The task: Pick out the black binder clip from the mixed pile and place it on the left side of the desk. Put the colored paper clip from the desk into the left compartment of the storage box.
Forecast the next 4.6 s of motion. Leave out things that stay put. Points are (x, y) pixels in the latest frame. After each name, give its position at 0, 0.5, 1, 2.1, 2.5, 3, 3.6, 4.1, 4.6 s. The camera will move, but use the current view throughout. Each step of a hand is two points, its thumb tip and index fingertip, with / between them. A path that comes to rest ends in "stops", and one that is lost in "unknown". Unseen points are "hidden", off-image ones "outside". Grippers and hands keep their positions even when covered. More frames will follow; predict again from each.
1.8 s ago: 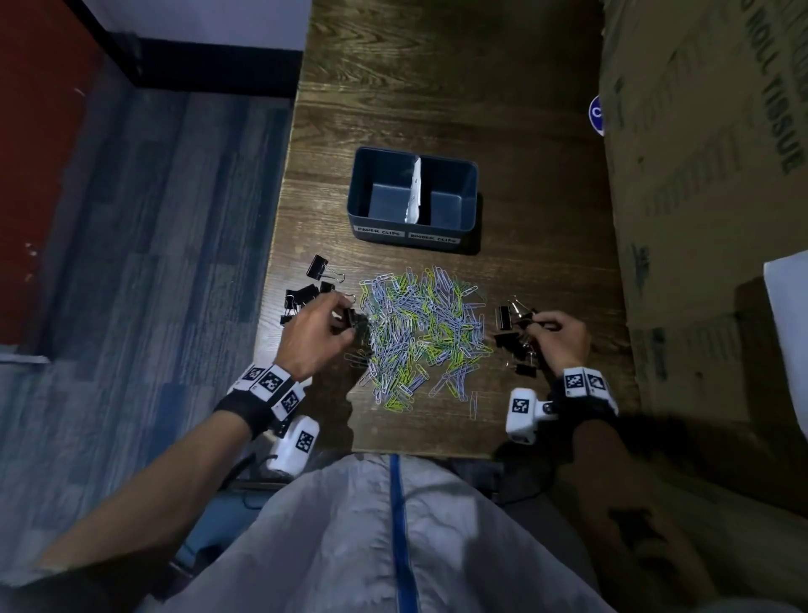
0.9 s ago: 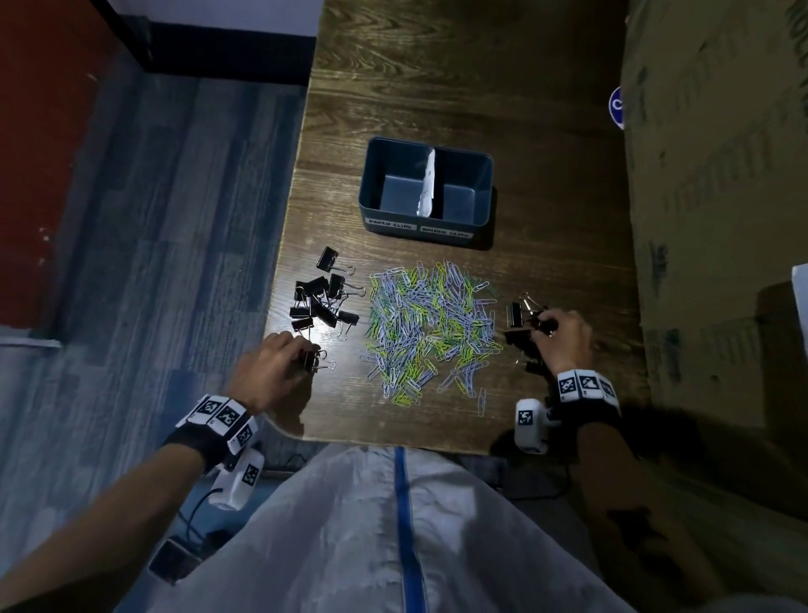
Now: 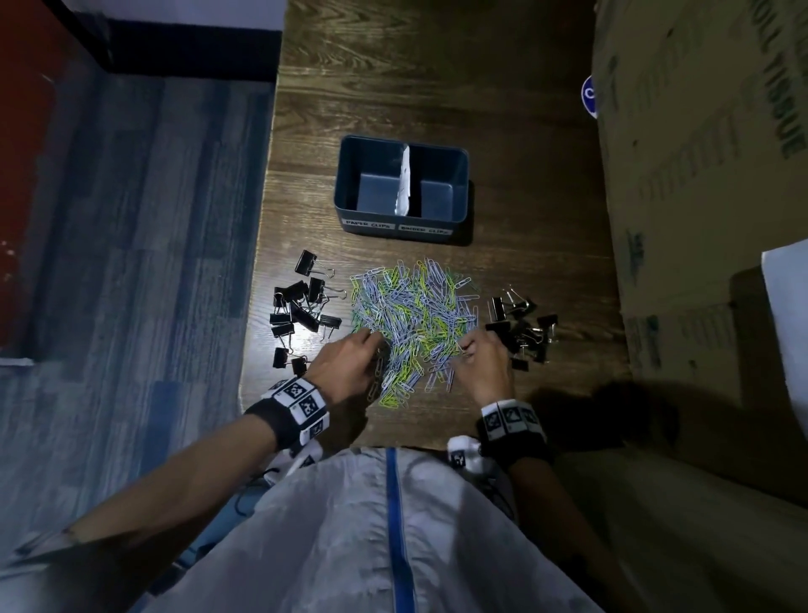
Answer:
pile of colored paper clips: (414, 324) (416, 324) (418, 317) (411, 349) (414, 342) (419, 341) (421, 336) (422, 335) (417, 340)
left hand: (366, 377)/(382, 342) (369, 376)/(375, 323) (410, 345)/(398, 305) (409, 371)/(397, 319) (372, 378)/(361, 341) (394, 375)/(386, 366) (394, 377)/(379, 346) (397, 359)/(391, 306) (394, 335)/(402, 310)
right hand: (454, 364)/(458, 347) (467, 347)/(471, 325) (434, 332)/(446, 306) (391, 296)/(393, 267) (436, 341)/(454, 315) (446, 385)/(458, 373) (444, 366)/(469, 343) (440, 341)/(454, 302) (432, 336)/(431, 316)

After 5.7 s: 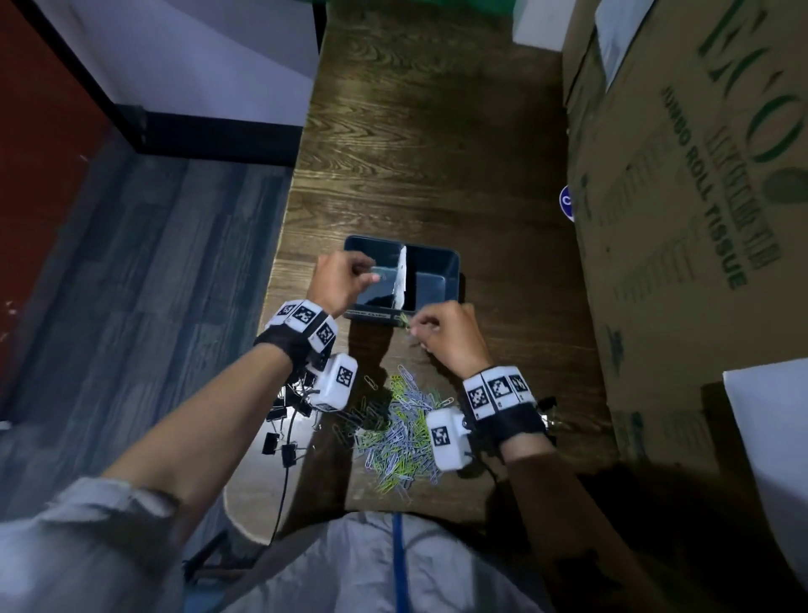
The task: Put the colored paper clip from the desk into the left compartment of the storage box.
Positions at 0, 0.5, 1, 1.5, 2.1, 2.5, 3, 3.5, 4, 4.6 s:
small bunch of colored paper clips: (407, 324) (398, 294) hidden hidden hidden hidden hidden hidden hidden hidden
small bunch of colored paper clips: hidden hidden hidden (389, 389) (375, 267) hidden hidden hidden hidden hidden
small bunch of colored paper clips: hidden hidden hidden (436, 409) (429, 373) (408, 261) (389, 269) hidden hidden hidden
left hand: (377, 275)/(372, 265) (375, 392)/(369, 368) (386, 434)/(396, 401) (377, 401)/(392, 397) (377, 253)/(375, 244) (366, 322)/(372, 317) (396, 382)/(384, 338) (397, 426)/(395, 386) (386, 452)/(389, 392) (372, 411)/(388, 409)
right hand: (411, 330)/(408, 329) (401, 297)/(397, 296) (419, 438)/(418, 396) (434, 416)/(431, 418) (428, 375)/(428, 371) (413, 265)/(408, 261) (406, 270)/(389, 274) (410, 411)/(396, 363) (419, 437)/(426, 381) (423, 416)/(420, 397)

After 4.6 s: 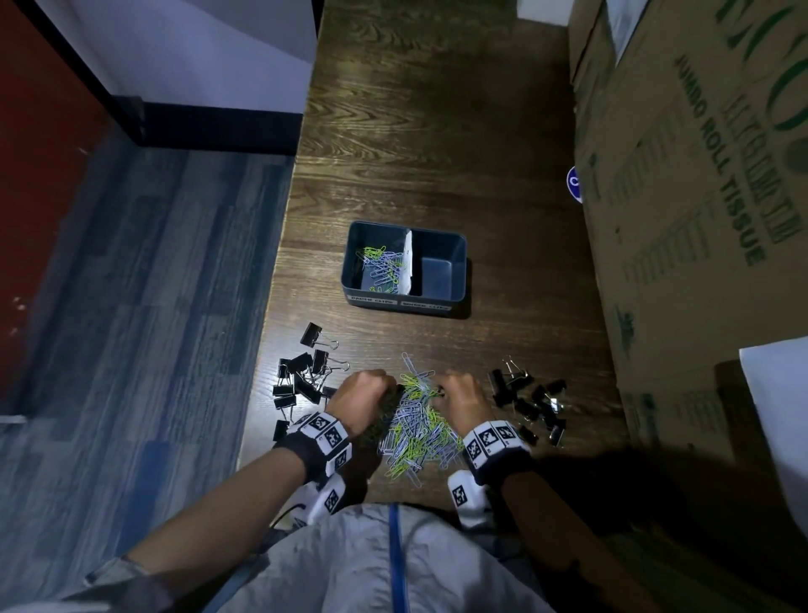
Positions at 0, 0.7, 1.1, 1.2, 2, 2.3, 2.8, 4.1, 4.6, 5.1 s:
pile of colored paper clips: (417, 423) (413, 420) (413, 420) (413, 420) (419, 416) (416, 407) (417, 400) (414, 409) stops
small bunch of colored paper clips: (436, 393) (431, 333) (392, 250) (391, 256) hidden hidden hidden hidden hidden hidden
small bunch of colored paper clips: hidden hidden hidden hidden hidden hidden hidden hidden (450, 389) (431, 333)
left hand: (381, 397)/(397, 395) (383, 254)/(385, 245) (346, 327)/(358, 320) (339, 351)/(350, 340) (355, 441)/(370, 404) (376, 448)/(392, 407) (393, 471)/(400, 459) (388, 416)/(389, 398) (386, 350)/(393, 352) (361, 280)/(374, 263)
right hand: (432, 401)/(429, 382) (431, 342)/(431, 341) (394, 262)/(390, 257) (398, 271)/(390, 262) (467, 461)/(464, 449) (436, 446)/(444, 430) (409, 457)/(427, 448) (447, 420)/(432, 398) (450, 394)/(446, 378) (426, 341)/(425, 329)

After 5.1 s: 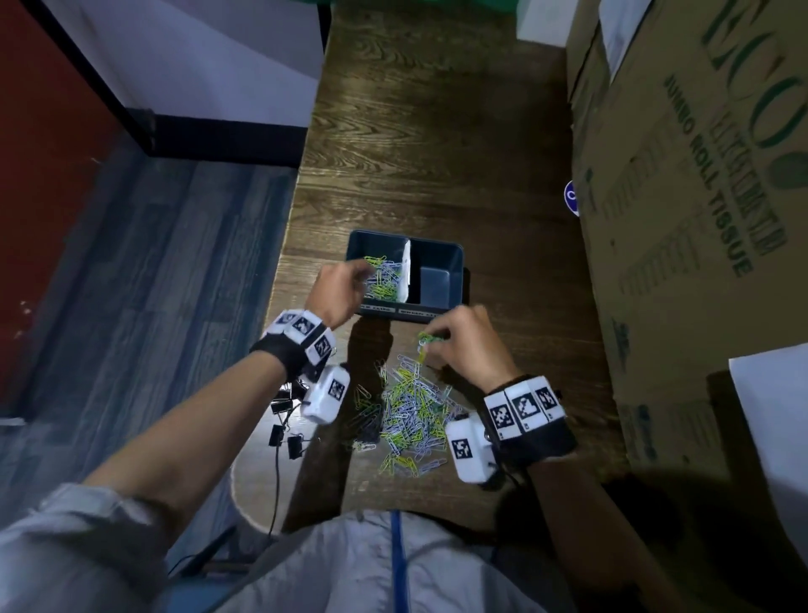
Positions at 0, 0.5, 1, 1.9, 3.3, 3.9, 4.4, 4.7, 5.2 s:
left hand: (360, 287)/(373, 271) (362, 398)/(371, 361) (405, 443)/(408, 387) (378, 384)/(381, 385) (390, 421)/(393, 388) (367, 464)/(356, 428) (385, 446)/(372, 395) (382, 451)/(394, 399) (375, 418)/(388, 411)
right hand: (421, 347)/(420, 336) (386, 280)/(393, 256) (407, 444)/(416, 386) (440, 403)/(436, 397) (414, 404)/(410, 353) (440, 460)/(456, 419) (428, 466)/(435, 404) (415, 453)/(422, 393) (442, 410)/(434, 390)

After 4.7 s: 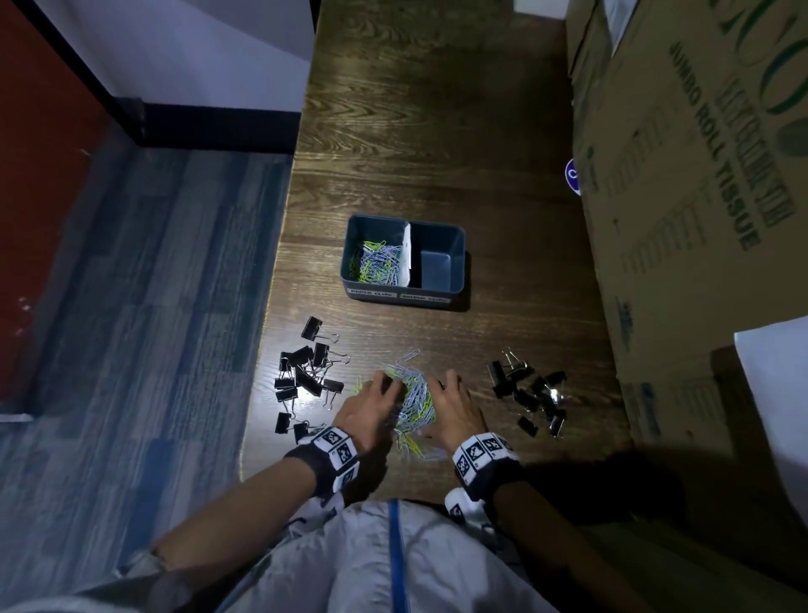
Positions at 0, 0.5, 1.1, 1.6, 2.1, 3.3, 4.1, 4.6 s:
small bunch of colored paper clips: hidden (440, 387) (436, 350) (394, 241) hidden hidden hidden hidden
small bunch of colored paper clips: hidden hidden hidden hidden hidden hidden (427, 329) (373, 238)
left hand: (388, 435)/(398, 383) (380, 402)/(392, 395) (384, 277)/(384, 273) (353, 268)/(365, 262) (358, 399)/(361, 375) (380, 403)/(387, 388) (380, 259)/(380, 247) (362, 353)/(373, 347)
right hand: (420, 436)/(425, 377) (446, 393)/(438, 374) (433, 357)/(431, 356) (391, 250)/(391, 241) (425, 370)/(414, 333) (448, 404)/(429, 381) (421, 339)/(418, 327) (376, 245)/(381, 216)

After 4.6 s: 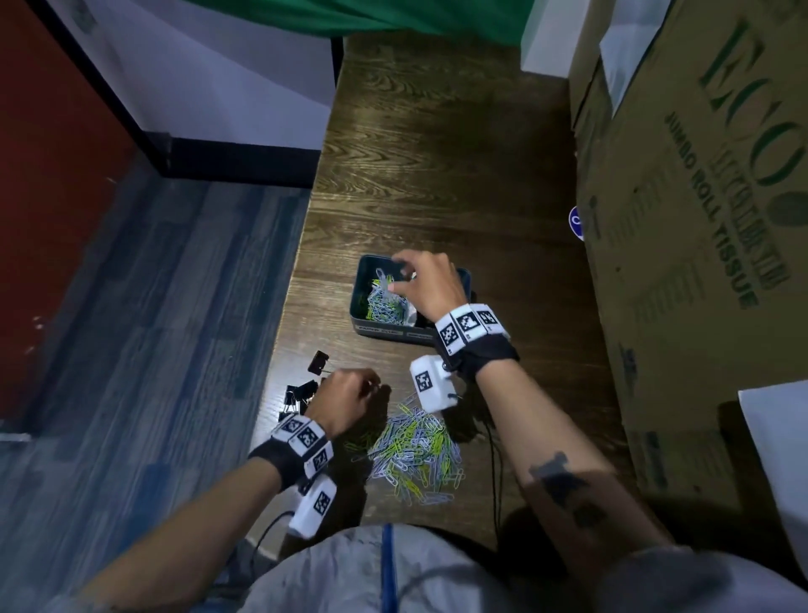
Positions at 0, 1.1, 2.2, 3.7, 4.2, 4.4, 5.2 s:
left hand: (367, 391)/(378, 385) (401, 469)/(394, 417) (390, 318)/(393, 315) (375, 468)/(376, 437) (398, 494)/(386, 419) (376, 460)/(385, 429) (380, 350)/(388, 350)
right hand: (387, 287)/(392, 260) (429, 484)/(441, 423) (439, 412)/(437, 417) (417, 472)/(435, 464) (415, 483)/(427, 415) (426, 463)/(419, 425) (446, 425)/(431, 417)

